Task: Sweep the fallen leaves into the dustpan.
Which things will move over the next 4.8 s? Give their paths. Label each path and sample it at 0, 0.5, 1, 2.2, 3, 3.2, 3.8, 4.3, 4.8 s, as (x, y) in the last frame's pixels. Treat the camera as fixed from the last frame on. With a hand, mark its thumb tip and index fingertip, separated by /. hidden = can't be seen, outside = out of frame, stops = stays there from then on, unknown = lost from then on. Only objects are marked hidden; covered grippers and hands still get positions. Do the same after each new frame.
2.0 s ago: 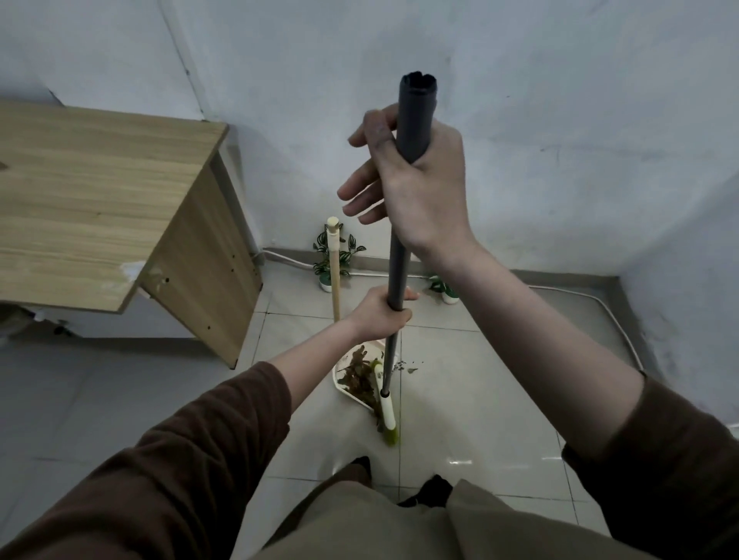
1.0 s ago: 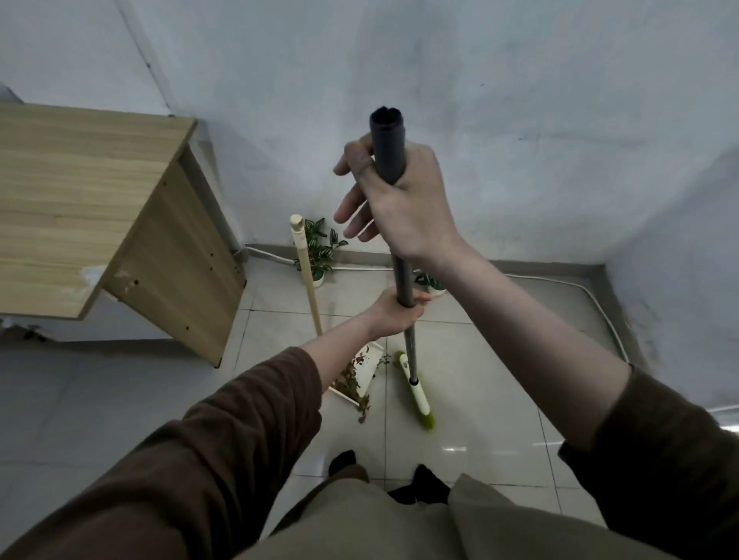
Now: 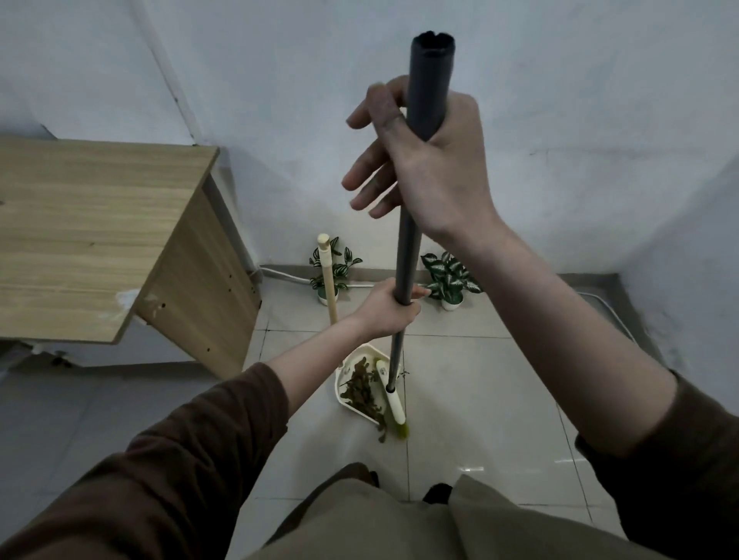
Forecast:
broom with grey handle and green bristles: (405, 277) (477, 280) (533, 275) (436, 236) (393, 247) (387, 246) (383, 252) (447, 275) (524, 322)
white long-handled dustpan: (354, 373) (354, 373) (354, 373) (343, 329) (299, 311) (288, 307) (283, 305) (401, 373) (401, 373)
pile of fallen leaves: (361, 389) (385, 402) (385, 402) (357, 376) (338, 371) (329, 369) (332, 373) (349, 391) (349, 391)
left hand: (412, 307)/(426, 292) (471, 314)/(484, 303) (516, 317)/(522, 301) (334, 248)/(326, 228) (302, 228)/(302, 231) (293, 231)/(293, 233) (288, 241)/(280, 223) (377, 283)/(364, 237) (511, 362)/(526, 339)
right hand: (366, 85)/(355, 125) (474, 119)/(459, 145) (567, 113)/(551, 137) (447, 102)/(438, 120) (413, 114)/(406, 132) (405, 114)/(397, 131) (398, 119)/(391, 135) (461, 127)/(447, 145) (588, 127)/(543, 161)

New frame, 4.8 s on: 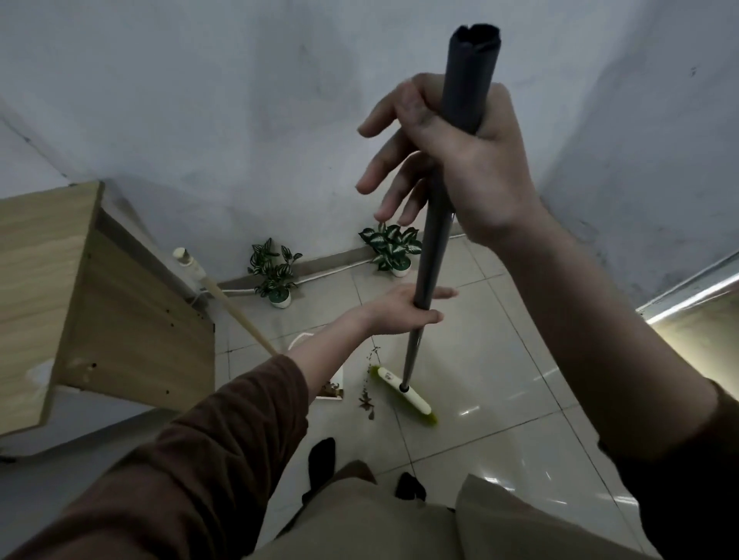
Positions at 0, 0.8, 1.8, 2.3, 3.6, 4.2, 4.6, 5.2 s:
broom with grey handle and green bristles: (426, 279) (407, 282) (415, 226) (328, 258) (239, 281) (263, 257) (251, 267) (253, 251)
pile of fallen leaves: (330, 390) (330, 390) (330, 390) (330, 390) (254, 371) (219, 370) stops
left hand: (439, 315)/(450, 289) (409, 313)/(430, 306) (426, 261)/(441, 254) (361, 296)/(377, 292) (300, 312)/(298, 310) (320, 289)/(335, 290) (303, 297)/(315, 301) (310, 283)/(322, 290)
right hand: (391, 85)/(365, 129) (357, 121)/(340, 157) (357, 45)/(338, 81) (223, 150)/(213, 171) (124, 125)/(117, 143) (125, 63)/(118, 94) (116, 120)/(113, 144) (115, 64)/(108, 96)

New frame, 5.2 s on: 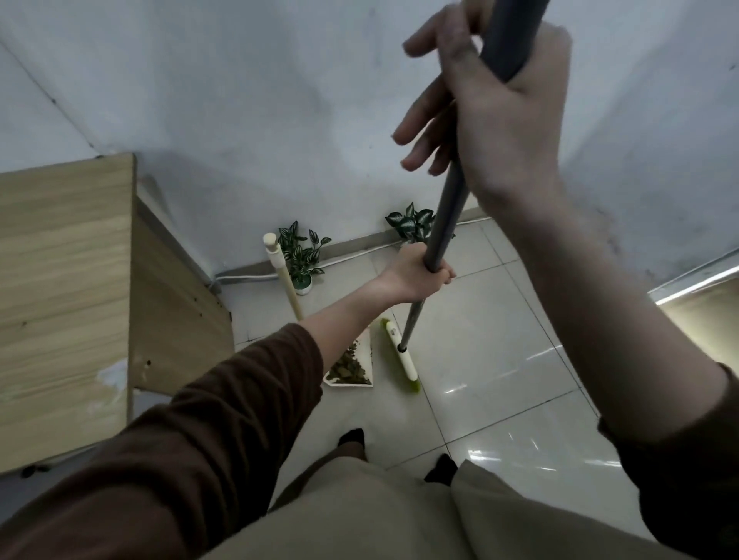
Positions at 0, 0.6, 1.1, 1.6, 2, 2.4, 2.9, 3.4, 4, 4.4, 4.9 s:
broom with grey handle and green bristles: (439, 242) (387, 262) (420, 250) (382, 261) (421, 242) (385, 262) (404, 246) (383, 263) (450, 265) (549, 348) (536, 445)
pile of fallen leaves: (348, 367) (337, 365) (337, 373) (332, 368) (343, 367) stops
left hand: (438, 274)/(452, 281) (394, 293)/(399, 302) (425, 279)/(436, 288) (390, 288)/(392, 298) (427, 270)/(433, 280) (400, 286)/(407, 297) (412, 271)/(416, 284) (394, 294)/(404, 302) (463, 287)/(466, 280) (501, 357)/(524, 346) (474, 431)/(501, 418)
right hand: (442, 16)/(414, 55) (356, 71)/(337, 105) (393, 57)/(372, 90) (345, 76)/(323, 109) (404, 11)/(376, 54) (319, 110)/(303, 136) (364, 8)/(334, 51) (331, 82)/(311, 119) outside/(439, 48) (729, 90)/(688, 159) outside/(727, 315)

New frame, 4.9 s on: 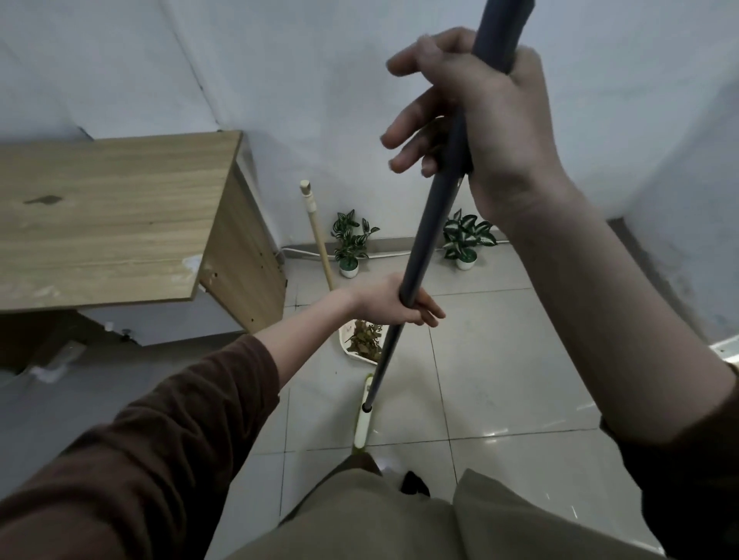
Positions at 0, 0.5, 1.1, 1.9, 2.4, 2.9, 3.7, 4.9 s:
broom with grey handle and green bristles: (416, 271) (354, 290) (445, 281) (530, 244) (442, 222) (365, 181) (349, 180) (351, 186)
pile of fallen leaves: (365, 339) (365, 339) (365, 339) (365, 339) (365, 339) (344, 303) (336, 310) (336, 310)
left hand: (412, 317)/(439, 316) (344, 327)/(364, 320) (433, 321)/(456, 320) (515, 290)/(538, 292) (448, 270)/(463, 272) (387, 230)/(397, 232) (378, 226)/(383, 231) (373, 233)/(379, 241)
right hand: (415, 48)/(394, 75) (368, 167)/(348, 193) (481, 114)/(454, 145) (574, 40)/(552, 76) (431, 64)/(417, 96) (325, 23)/(312, 50) (294, 37)/(284, 61) (302, 32)/(289, 58)

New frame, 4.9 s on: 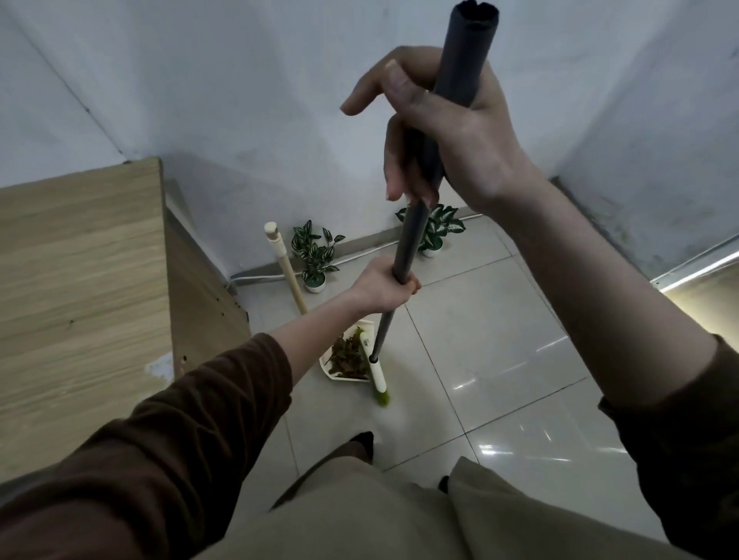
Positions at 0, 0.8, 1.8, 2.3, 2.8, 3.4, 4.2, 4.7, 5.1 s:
broom with grey handle and green bristles: (406, 254) (410, 271) (423, 270) (455, 249) (414, 262) (437, 253) (399, 242) (427, 231) (418, 206)
left hand: (406, 283)/(414, 291) (410, 295)/(417, 303) (419, 296)/(426, 303) (447, 277)/(458, 286) (415, 290)/(420, 298) (437, 280)/(446, 285) (403, 276)/(415, 273) (446, 267)/(440, 251) (435, 283)/(425, 222)
right hand: (377, 72)/(349, 114) (381, 97)/(353, 137) (398, 101)/(373, 140) (449, 46)/(410, 90) (379, 90)/(355, 135) (401, 77)/(372, 118) (358, 52)/(332, 91) (383, 69)/(361, 90) (373, 78)/(359, 81)

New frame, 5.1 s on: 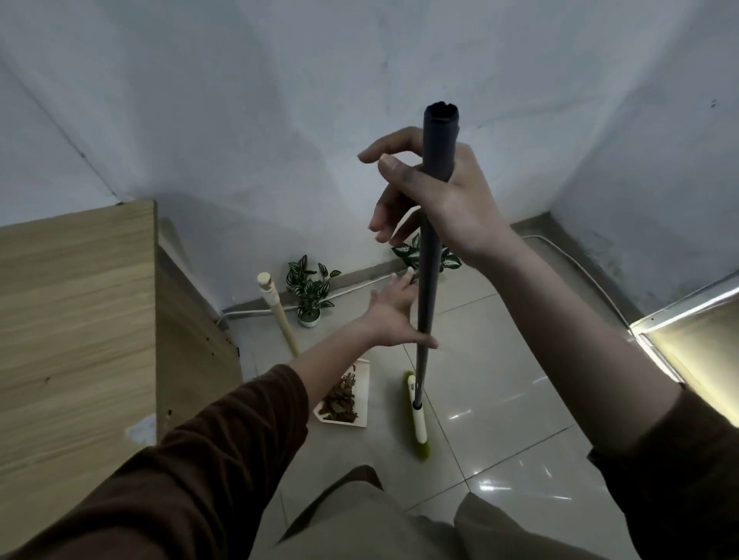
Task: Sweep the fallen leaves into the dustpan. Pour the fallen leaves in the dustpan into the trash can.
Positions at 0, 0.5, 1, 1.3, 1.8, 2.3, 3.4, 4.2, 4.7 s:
broom with grey handle and green bristles: (427, 289) (391, 272) (399, 276) (429, 282) (525, 298) (720, 352) outside outside outside
white long-handled dustpan: (338, 390) (338, 390) (325, 380) (328, 378) (351, 381) (428, 390) (690, 451) outside outside
pile of fallen leaves: (339, 400) (339, 400) (336, 393) (338, 394) (358, 396) (426, 405) (648, 465) outside outside
left hand: (438, 344)/(426, 277) (300, 280)/(263, 245) (291, 293)/(280, 276) (300, 290)/(296, 286) (337, 291)/(338, 297) (464, 308)/(463, 318) outside unknown
right hand: (381, 162)/(366, 163) (360, 249)/(355, 238) (376, 294)/(372, 287) (403, 302)/(397, 298) (488, 314)/(476, 310) (667, 361)/(651, 353) outside outside outside

